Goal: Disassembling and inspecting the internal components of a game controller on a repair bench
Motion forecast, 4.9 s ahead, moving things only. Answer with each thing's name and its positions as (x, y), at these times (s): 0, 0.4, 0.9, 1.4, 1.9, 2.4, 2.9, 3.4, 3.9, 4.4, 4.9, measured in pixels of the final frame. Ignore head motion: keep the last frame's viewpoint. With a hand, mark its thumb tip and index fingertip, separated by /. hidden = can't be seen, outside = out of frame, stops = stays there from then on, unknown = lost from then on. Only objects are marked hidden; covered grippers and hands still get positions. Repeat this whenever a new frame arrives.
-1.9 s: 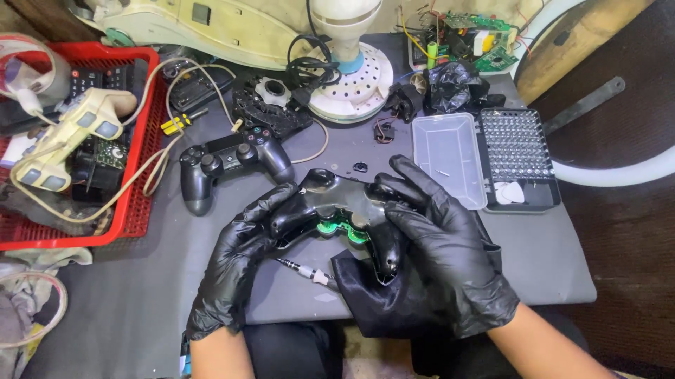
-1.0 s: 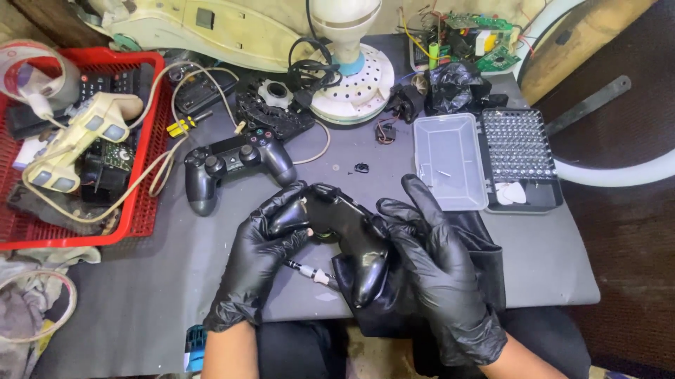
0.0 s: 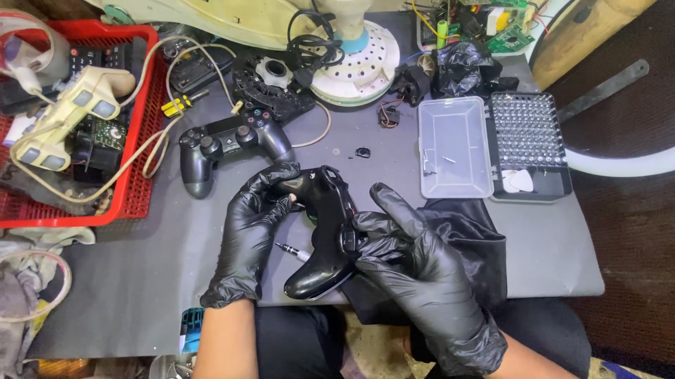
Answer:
glossy black controller with green thumbsticks: (330, 221) (332, 223) (330, 223) (333, 223) (335, 222) (339, 225) (340, 223) (341, 222) (341, 218) stops
left hand: (297, 199)/(290, 170) (297, 200)/(291, 173) (297, 201)/(291, 173) (299, 198)/(289, 174) (284, 196)/(271, 183) (342, 292)/(322, 235) (339, 286)/(325, 242) (335, 281)/(322, 242) stops
right hand: (361, 263)/(378, 194) (395, 250)/(378, 235) (383, 237)/(361, 237) (367, 233)/(356, 235) (362, 238)/(359, 248) (366, 228)/(390, 252) (376, 230)/(377, 251) (373, 244)/(379, 254) (368, 254)/(359, 248) (369, 247)/(389, 264) (372, 251)/(377, 259)

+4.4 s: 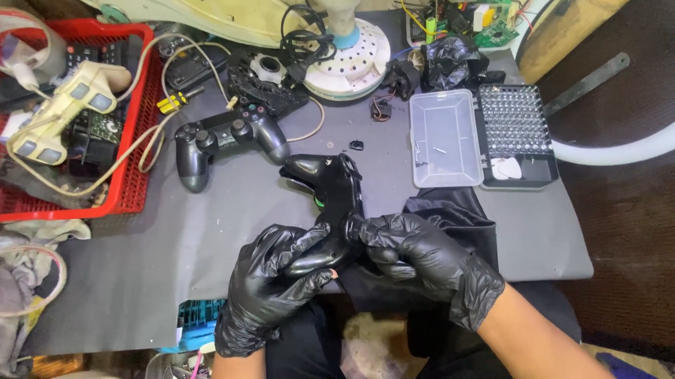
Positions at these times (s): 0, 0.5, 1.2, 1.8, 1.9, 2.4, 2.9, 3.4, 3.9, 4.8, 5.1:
left hand: (333, 268)/(319, 230) (331, 263)/(319, 226) (329, 259)/(317, 222) (342, 261)/(328, 219) (342, 261)/(326, 220) (345, 263)/(332, 221) (345, 263)/(332, 227) (344, 261)/(332, 223) (342, 264)/(329, 223) (336, 257)/(319, 208) (336, 256)/(317, 208)
right hand: (364, 234)/(385, 250) (368, 238)/(372, 246) (363, 237)/(359, 238) (359, 241)/(351, 234) (359, 241)/(352, 231) (378, 229)/(362, 222) (357, 229)/(344, 224) (385, 233)/(370, 215) (371, 248)/(367, 213) (365, 223)/(365, 234) (380, 227)/(371, 208)

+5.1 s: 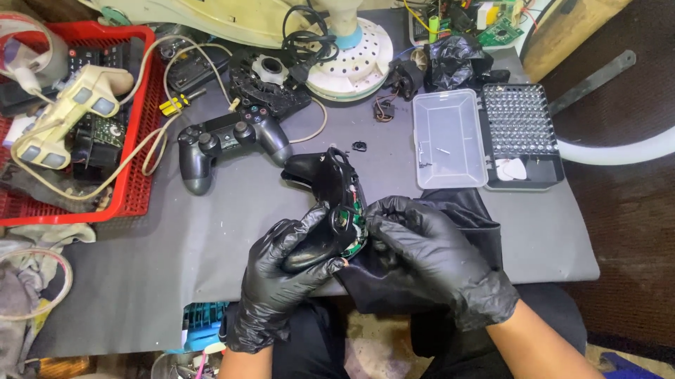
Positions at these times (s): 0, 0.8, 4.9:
glossy black controller with green thumbsticks: (334, 203) (334, 202) (367, 198)
left hand: (338, 261)/(319, 212) (341, 265)/(324, 217) (283, 353)/(324, 316)
right hand: (383, 230)/(373, 211) (370, 240)/(368, 202) (429, 200)/(408, 177)

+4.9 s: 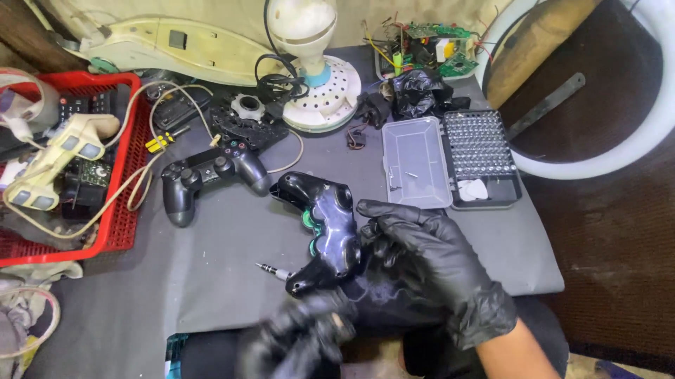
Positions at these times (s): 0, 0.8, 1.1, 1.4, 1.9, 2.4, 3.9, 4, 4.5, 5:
glossy black controller with green thumbsticks: (331, 226) (331, 224) (334, 225) (329, 228) (316, 227) stops
small black trigger button: hidden hidden hidden (365, 229) (385, 235) hidden (371, 235) stops
left hand: outside/(301, 342) (325, 264)/(326, 246) (349, 290)/(317, 243) (322, 287)/(297, 244) (313, 278)/(292, 251) stops
right hand: (385, 225)/(368, 205) (377, 241)/(369, 225) (380, 235)/(370, 223) (372, 237)/(363, 218) (383, 240)/(372, 217) (361, 242)/(362, 225) (332, 264)/(332, 244) (331, 264)/(332, 246) (335, 263)/(340, 255) (338, 258)/(335, 248)

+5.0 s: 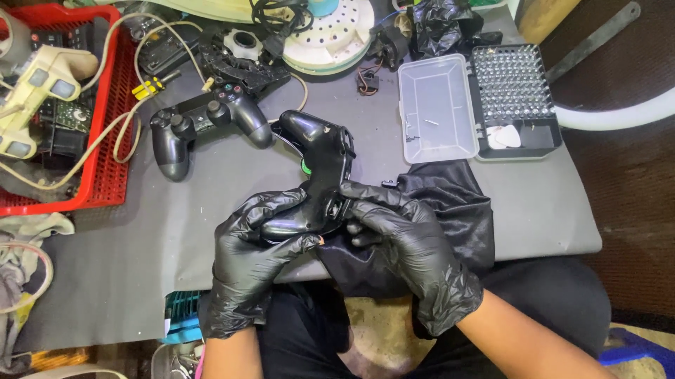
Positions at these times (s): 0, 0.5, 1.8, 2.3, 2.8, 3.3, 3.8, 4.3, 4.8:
right hand: (352, 206)/(349, 197) (348, 216)/(347, 195) (352, 211)/(354, 196) (362, 200)/(356, 199) (358, 207)/(353, 193) (347, 228)/(346, 214) (352, 215)/(346, 217) (343, 213)/(340, 217) (339, 205)/(341, 212)

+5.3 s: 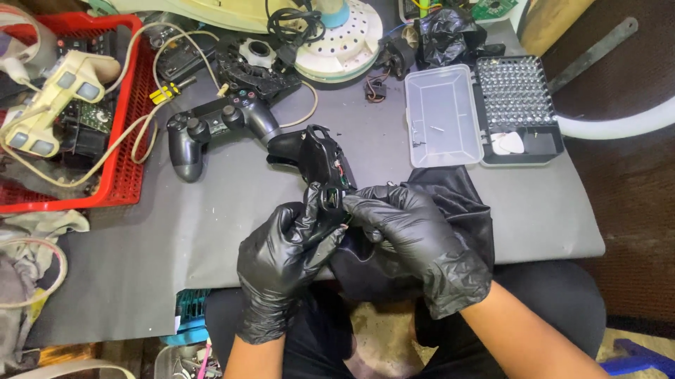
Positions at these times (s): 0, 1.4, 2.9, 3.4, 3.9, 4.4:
glossy black controller with green thumbsticks: (322, 177) (333, 185) (326, 186) (335, 181) (342, 186) (344, 179)
left hand: (336, 222)/(313, 197) (321, 176)/(313, 179) (327, 219)/(297, 180) (335, 225)/(299, 174) (338, 221)/(320, 186) (377, 226)/(319, 170)
right hand: (345, 203)/(343, 202) (363, 212)/(357, 218) (362, 214)/(353, 213) (375, 208)/(362, 200) (385, 207)/(390, 216) (429, 182)/(401, 189)

